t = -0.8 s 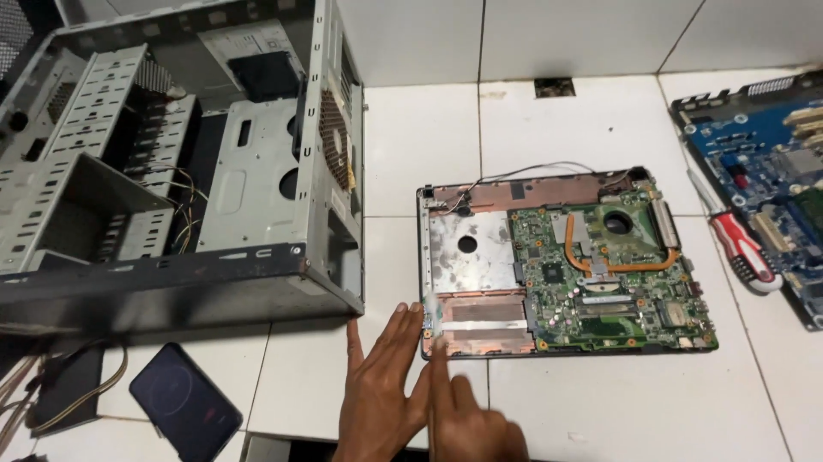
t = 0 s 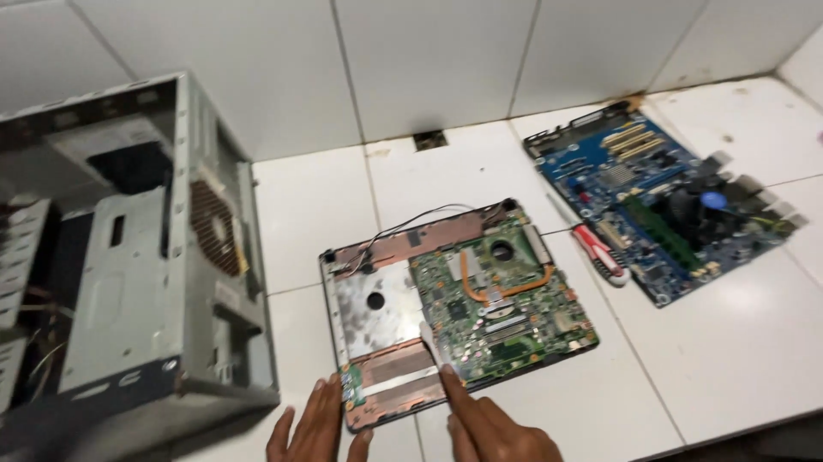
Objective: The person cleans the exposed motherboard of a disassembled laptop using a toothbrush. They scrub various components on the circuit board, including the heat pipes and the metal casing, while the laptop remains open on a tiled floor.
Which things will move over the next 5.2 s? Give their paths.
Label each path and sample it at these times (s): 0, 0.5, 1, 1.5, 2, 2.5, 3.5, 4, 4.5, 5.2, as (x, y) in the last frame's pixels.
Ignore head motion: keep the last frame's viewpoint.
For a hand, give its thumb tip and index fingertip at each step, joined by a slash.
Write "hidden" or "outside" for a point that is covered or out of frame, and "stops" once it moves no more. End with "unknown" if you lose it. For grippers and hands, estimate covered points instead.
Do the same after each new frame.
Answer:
white and purple toothbrush: (441, 363) (569, 342) (558, 258) (556, 325) (606, 333) (603, 331) (580, 324) (602, 309) (556, 323) (468, 382)
open laptop base with green motherboard: (453, 311) (453, 313) (462, 297) (475, 279) (464, 259) stops
left hand: (367, 426)/(340, 379) (388, 395)/(360, 346) unknown
right hand: (455, 422)/(443, 368) (575, 378)/(558, 335) (577, 273)/(563, 258) (559, 390)/(563, 319) (647, 358)/(612, 324) (622, 351)/(600, 336) (615, 329)/(597, 313) (651, 329)/(613, 301) (591, 348)/(561, 317) (505, 400)/(475, 378)

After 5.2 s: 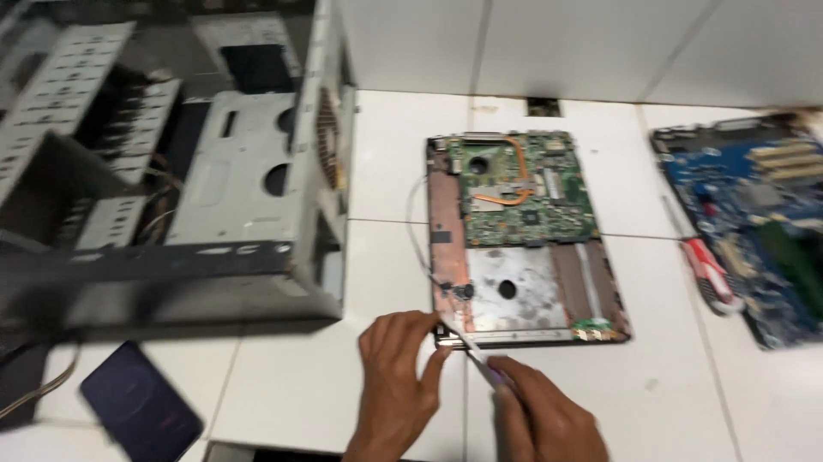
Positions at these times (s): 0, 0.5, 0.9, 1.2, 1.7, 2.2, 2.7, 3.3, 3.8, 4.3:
white and purple toothbrush: (482, 363) (492, 369) (485, 352) (567, 337) (620, 311) (611, 335) (567, 299) (602, 326) (613, 334) (615, 338)
open laptop base with green motherboard: (521, 239) (521, 239) (521, 239) (521, 239) (521, 243) (516, 289) (508, 301) stops
left hand: (447, 345)/(442, 317) (448, 346)/(438, 315) (449, 345)/(442, 325) (446, 347)/(447, 323) (440, 353)/(444, 332) (435, 352)/(409, 307) (460, 392)/(438, 324) (458, 406)/(435, 332) (421, 370)/(433, 359) (420, 375)/(429, 370)
right hand: (513, 394)/(490, 362) (514, 401)/(498, 367) (512, 386)/(495, 353) (585, 373)/(583, 329) (608, 344)/(624, 315) (644, 374)/(625, 331) (603, 342)/(576, 305) (663, 367)/(625, 326) (655, 368)/(640, 341) (643, 361)/(639, 339)

